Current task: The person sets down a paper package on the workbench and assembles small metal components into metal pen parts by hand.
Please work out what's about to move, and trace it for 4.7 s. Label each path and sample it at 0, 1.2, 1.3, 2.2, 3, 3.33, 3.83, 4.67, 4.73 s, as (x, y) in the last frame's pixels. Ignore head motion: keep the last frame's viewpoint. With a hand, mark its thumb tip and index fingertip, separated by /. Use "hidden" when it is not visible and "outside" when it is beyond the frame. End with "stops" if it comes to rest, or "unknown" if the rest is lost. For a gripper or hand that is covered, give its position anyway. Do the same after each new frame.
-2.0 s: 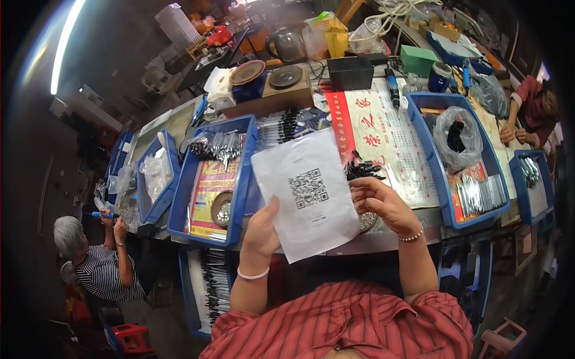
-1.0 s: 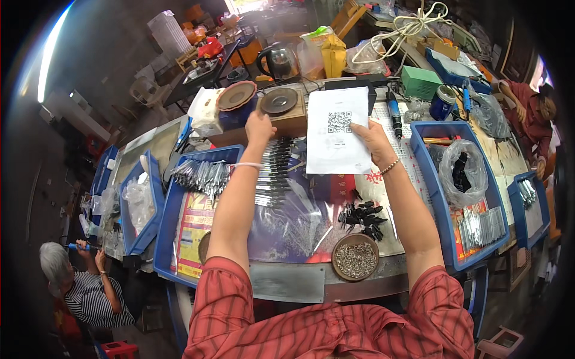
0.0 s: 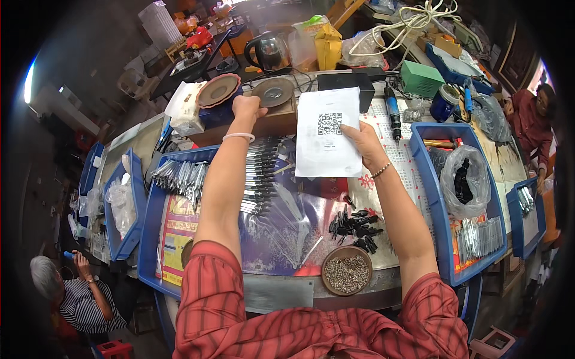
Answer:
white paper with QR code: (328, 132) (284, 102) (279, 102) (274, 106) (274, 106) (269, 106) (267, 103) stops
round dark brown saucer: (272, 92) (275, 106) (274, 108) (270, 98) (269, 97) (269, 97) (268, 94) (263, 92) (264, 93)
left hand: (257, 99)/(257, 101) (254, 113)/(254, 117) (253, 115)/(253, 118) (256, 105)/(255, 106) (262, 130)/(266, 140) (266, 124)/(270, 128) (265, 118)/(268, 120) (266, 115)/(272, 119) (267, 115)/(273, 120)
right hand: (341, 127)/(336, 125) (298, 119)/(304, 122) (296, 118)/(303, 120) (309, 122)/(315, 114) (305, 146)/(305, 147) (301, 114)/(303, 106) (278, 106)/(276, 105) (275, 106)/(271, 103) (275, 106)/(271, 103)

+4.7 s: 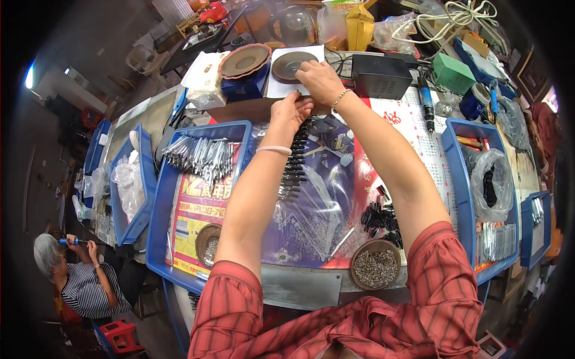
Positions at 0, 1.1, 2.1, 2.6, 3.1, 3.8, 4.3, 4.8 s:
right hand: (306, 82)/(302, 78) (400, 281)/(400, 271) (383, 311)/(383, 304) (384, 312)/(387, 310) (393, 292)/(395, 289) (388, 286)/(389, 283) (387, 305)/(388, 301) (396, 288)/(395, 282)

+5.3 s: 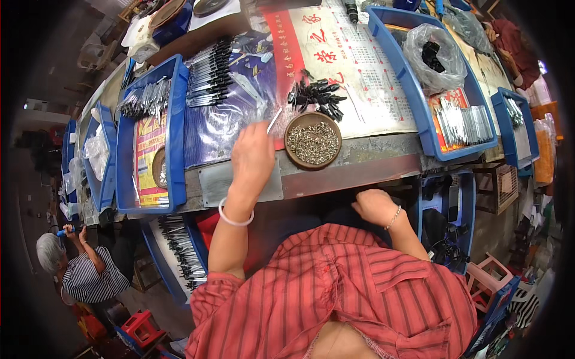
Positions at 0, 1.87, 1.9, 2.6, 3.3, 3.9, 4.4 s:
clear pen barrel with metal tip: (274, 121) (292, 176) (292, 175) (304, 204) (304, 210) (301, 205) (301, 205)
thin pen refill: (352, 101) (319, 153) (318, 155) (317, 202) stops
left hand: (268, 136)/(268, 124) (299, 174)/(312, 172) (299, 172)/(313, 171) (315, 202)/(326, 209) (317, 207)/(325, 212) (314, 201)/(322, 209) (314, 202)/(322, 210)
right hand: (358, 209)/(361, 201) (330, 162)/(325, 153) (325, 174)/(320, 164) (322, 190)/(317, 189) (316, 192)/(317, 193) (313, 189)/(313, 190) (315, 191)/(313, 190)

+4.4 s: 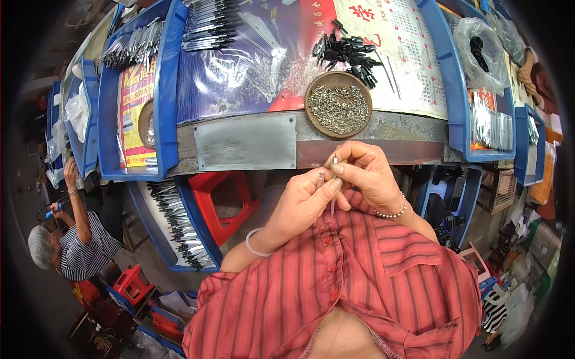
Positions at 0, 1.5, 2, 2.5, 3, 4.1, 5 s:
clear pen barrel with metal tip: (319, 182) (316, 179) (315, 174) (313, 168) (311, 170) (333, 189) (330, 182)
thin pen refill: (334, 183) (330, 180) (329, 178) (326, 166) (327, 165) (315, 167) (326, 173)
left hand: (336, 181)/(342, 191) (332, 175)/(338, 181) (332, 171)/(338, 182) (328, 166)/(335, 177) (328, 170)/(333, 181) (314, 174)/(322, 162) (331, 184)/(326, 182)
right hand: (338, 168)/(335, 167) (332, 163)/(330, 163) (342, 160)/(337, 158) (344, 206)/(337, 201) (339, 206)/(337, 203) (335, 176)/(330, 167) (333, 174)/(333, 167)

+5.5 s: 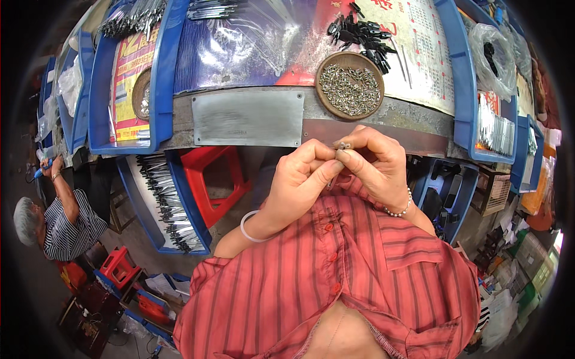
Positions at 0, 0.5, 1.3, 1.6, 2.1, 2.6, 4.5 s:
clear pen barrel with metal tip: (336, 167) (338, 163) (335, 158) (332, 162) (329, 158) (326, 161) (340, 162)
left hand: (337, 163)/(335, 163) (344, 152)/(339, 155) (339, 143)/(338, 147) (318, 126)/(339, 141) (323, 134)/(343, 153) (328, 140)/(346, 156) (336, 145)/(350, 159)
right hand: (343, 152)/(341, 148) (338, 128)/(342, 137) (332, 114)/(339, 125) (338, 125)/(338, 136) (393, 167)/(394, 154) unknown

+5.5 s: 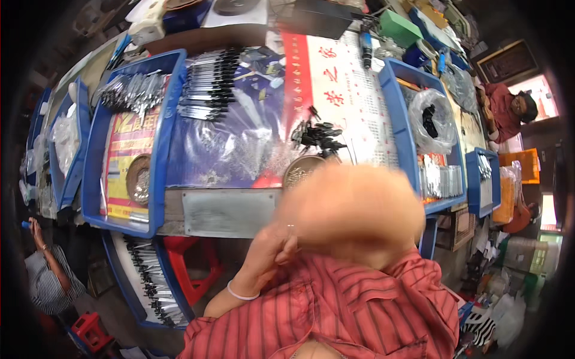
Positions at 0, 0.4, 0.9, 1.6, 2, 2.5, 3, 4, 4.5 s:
clear pen barrel with metal tip: (287, 236) (283, 229) (279, 236) (285, 237) (295, 241) (301, 251) (303, 253) (301, 257) (298, 253)
black pen cap with clip: hidden hidden hidden (301, 141) (308, 216) (311, 220) (310, 221) (306, 232) (301, 228)
left hand: (279, 219)/(292, 228) (281, 222)/(294, 231) (276, 223)/(287, 231) (279, 219)/(295, 227) (290, 224)/(304, 233) (297, 233)/(313, 240) (297, 233)/(312, 241) (296, 229)/(311, 237) (288, 225)/(303, 235)
right hand: (284, 200)/(271, 176) outside (294, 149)/(286, 140) (311, 145)/(312, 144) (314, 212)/(309, 207) (316, 201)/(308, 208) (318, 202)/(309, 210) (308, 212)/(301, 222) (303, 207)/(297, 218)

